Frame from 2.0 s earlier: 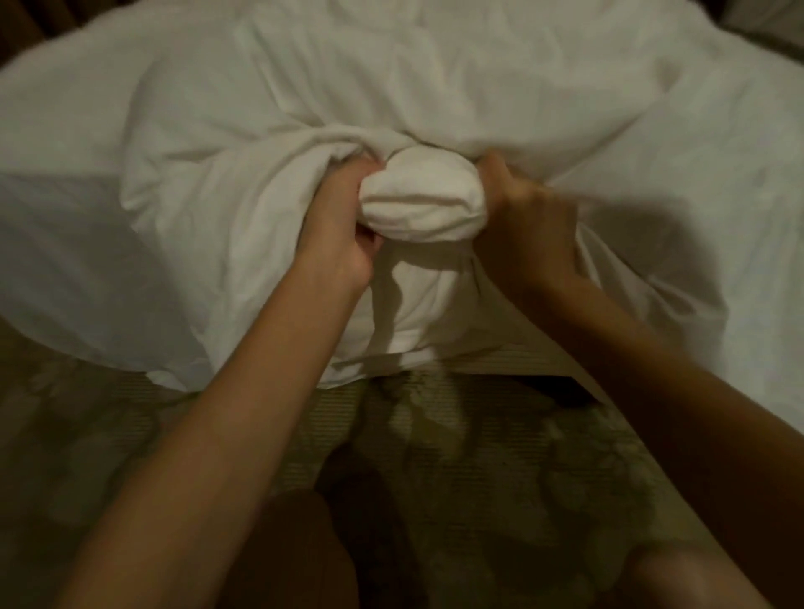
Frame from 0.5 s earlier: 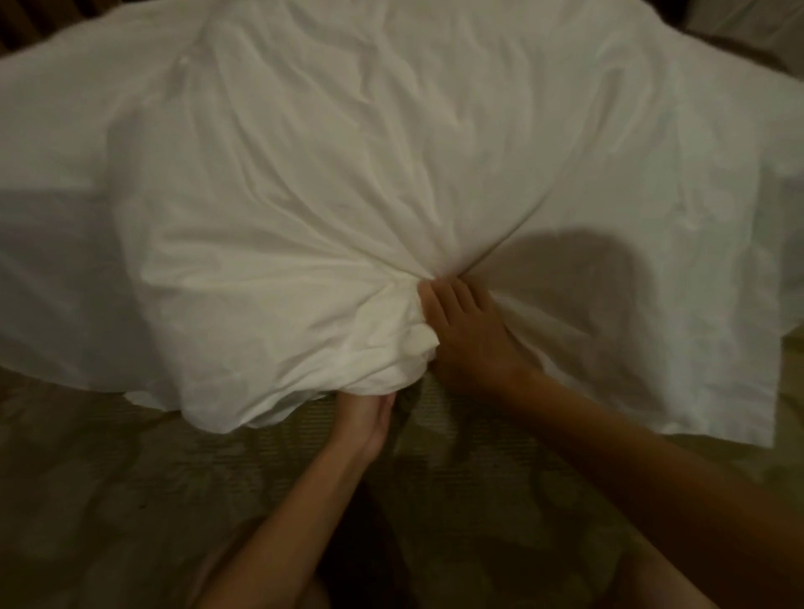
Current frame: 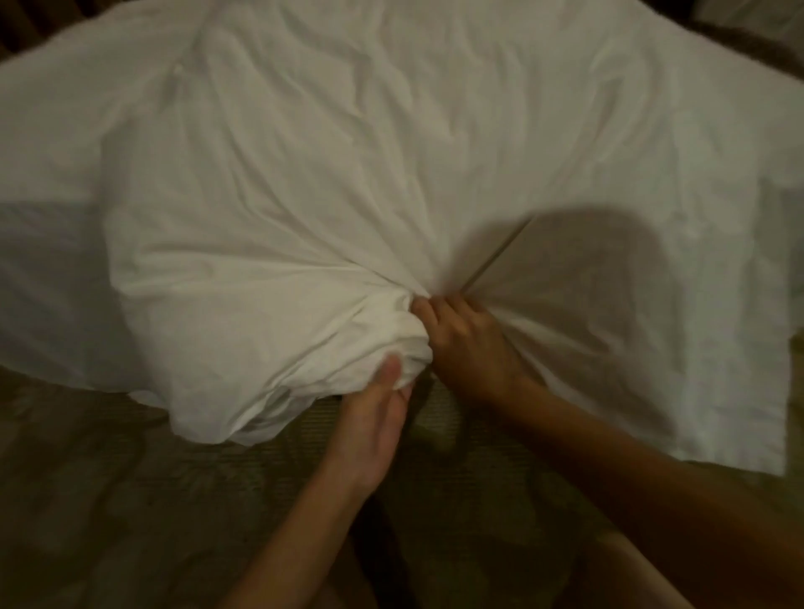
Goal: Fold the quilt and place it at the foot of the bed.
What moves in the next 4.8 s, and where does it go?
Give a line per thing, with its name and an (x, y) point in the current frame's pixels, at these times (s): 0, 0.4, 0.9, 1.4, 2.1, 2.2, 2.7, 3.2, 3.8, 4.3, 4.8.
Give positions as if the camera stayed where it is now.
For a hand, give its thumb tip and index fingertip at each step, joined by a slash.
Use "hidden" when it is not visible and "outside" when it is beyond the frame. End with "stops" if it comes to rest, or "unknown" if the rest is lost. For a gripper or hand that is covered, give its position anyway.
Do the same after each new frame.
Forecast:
white quilt: (421, 213) (458, 120) outside outside outside outside outside outside outside outside outside
left hand: (427, 348)/(406, 318) (363, 310)/(399, 306) outside outside outside outside outside outside outside (419, 0)/outside outside
right hand: (428, 322)/(419, 307) (422, 329)/(420, 348) (581, 49)/(544, 34) outside outside outside outside outside outside outside outside

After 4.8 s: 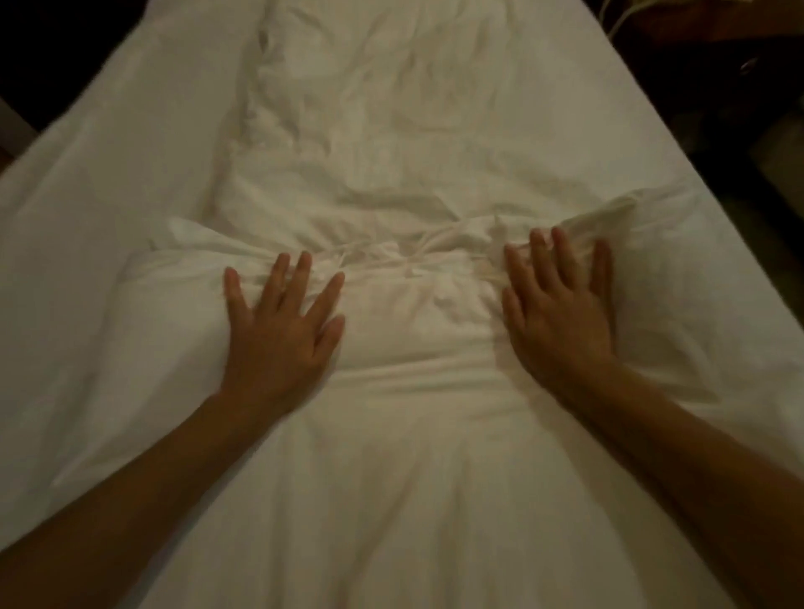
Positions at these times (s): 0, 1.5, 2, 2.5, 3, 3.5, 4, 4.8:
white quilt: (421, 289) (416, 327) (421, 303) (427, 337) (432, 326) (440, 379) (436, 412) (454, 393)
left hand: (332, 314)/(331, 274) (297, 299)/(287, 264) (301, 305)/(294, 270) (390, 493)/(377, 434) (373, 495)/(368, 441) (225, 585)/(217, 512) outside outside
right hand: (513, 284)/(519, 241) (515, 301)/(524, 263) (515, 296)/(525, 258) (418, 466)/(426, 406) (421, 461)/(427, 406) (561, 528)/(571, 458) outside/(649, 576) outside/(625, 558)

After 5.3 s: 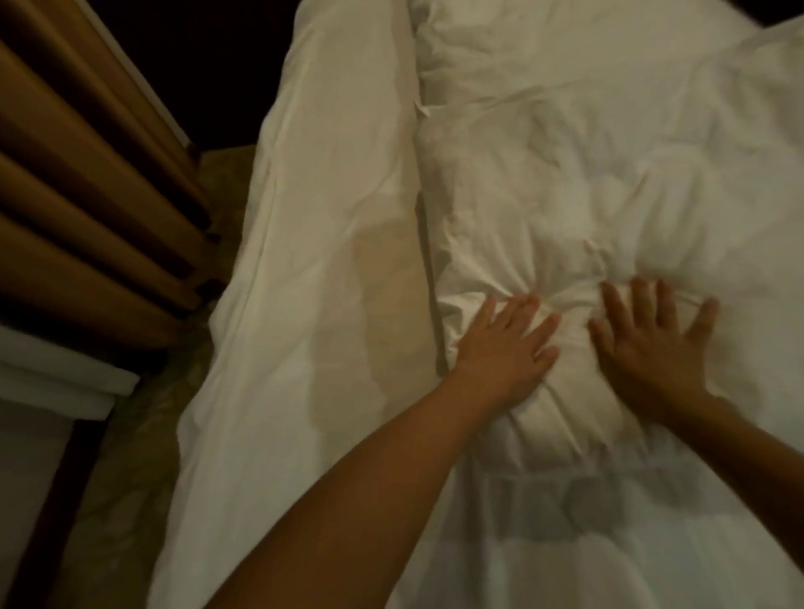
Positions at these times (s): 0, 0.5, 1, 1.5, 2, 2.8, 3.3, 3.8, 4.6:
white quilt: (616, 213) (632, 216) (610, 244) stops
white bed sheet: (314, 326) (314, 326) (314, 326) (314, 326) (316, 341) (286, 329) (304, 362) (278, 393) (273, 345)
left hand: (552, 346)/(556, 309) (541, 340)/(549, 310) (350, 363)/(365, 337) (289, 309)/(304, 287) (244, 279)/(241, 285) (256, 289)/(262, 303) (255, 286)/(268, 291) (241, 279)/(245, 297) (242, 286)/(245, 305)
right hand: (597, 325)/(613, 291) (599, 321)/(616, 290) (392, 396)/(417, 366) (251, 405)/(278, 376) (229, 373)/(262, 351) (214, 406)/(228, 411) (159, 444)/(200, 454) (202, 461)/(239, 464) (192, 482)/(203, 486)

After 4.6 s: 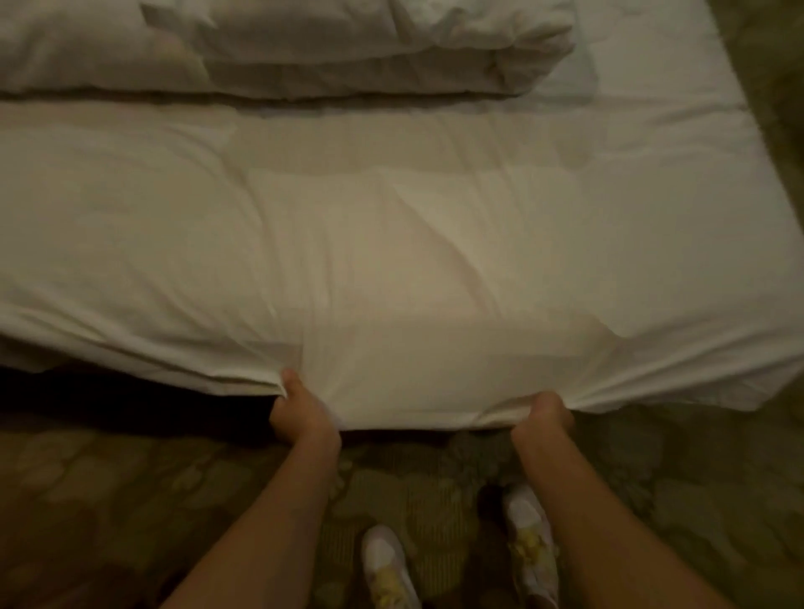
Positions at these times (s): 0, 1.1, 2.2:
white bed sheet: (415, 264) (241, 251) (100, 257)
left hand: (285, 369)/(305, 388) (139, 350)/(154, 336) outside
right hand: (540, 402)/(534, 408) (244, 385)/(245, 379) (122, 402)/(136, 389)

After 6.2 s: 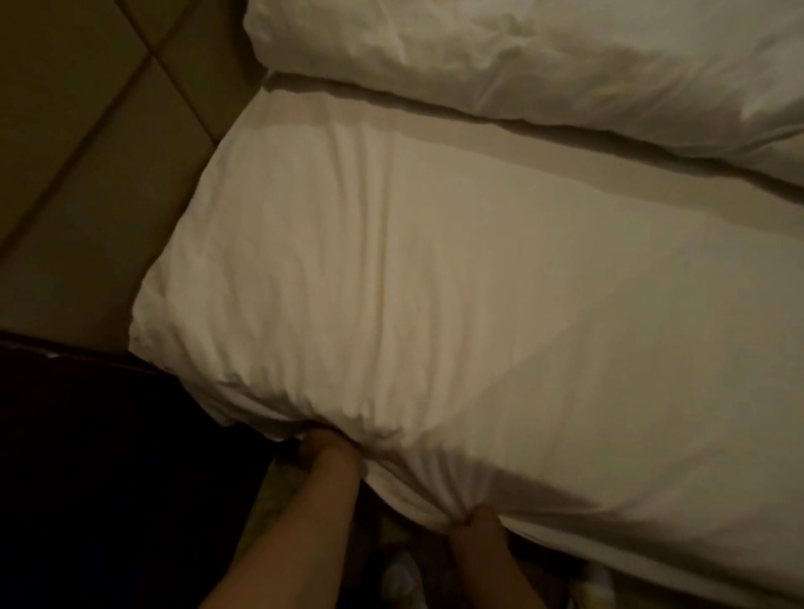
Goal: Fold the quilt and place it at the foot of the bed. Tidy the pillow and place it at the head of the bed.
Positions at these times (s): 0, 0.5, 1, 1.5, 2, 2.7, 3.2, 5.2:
white quilt: (553, 63) (553, 63) (553, 63) (553, 63) (553, 63) (527, 77) (522, 50) (597, 50)

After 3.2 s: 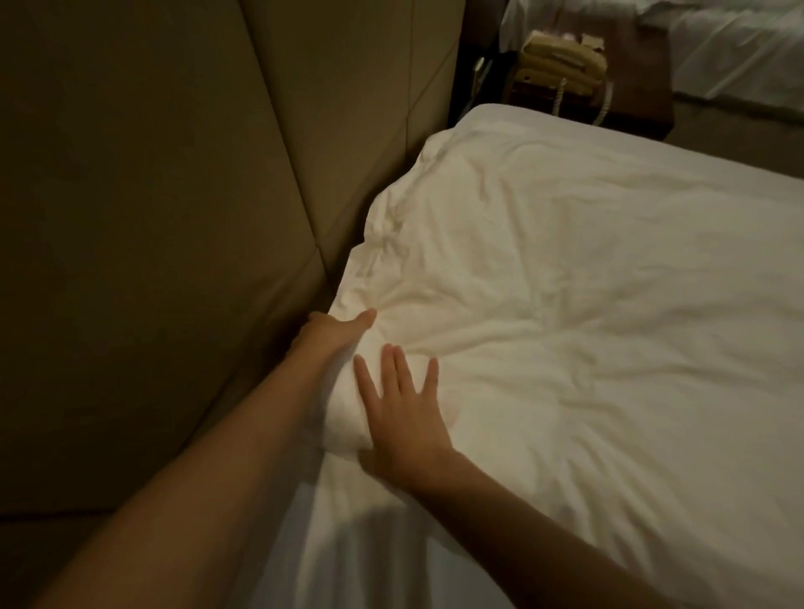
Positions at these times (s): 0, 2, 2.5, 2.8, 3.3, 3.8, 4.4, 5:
white quilt: (565, 326) (647, 339) (749, 370) outside outside outside outside outside
left hand: (376, 309)/(317, 321) outside unknown
right hand: (349, 443)/(356, 353) outside unknown

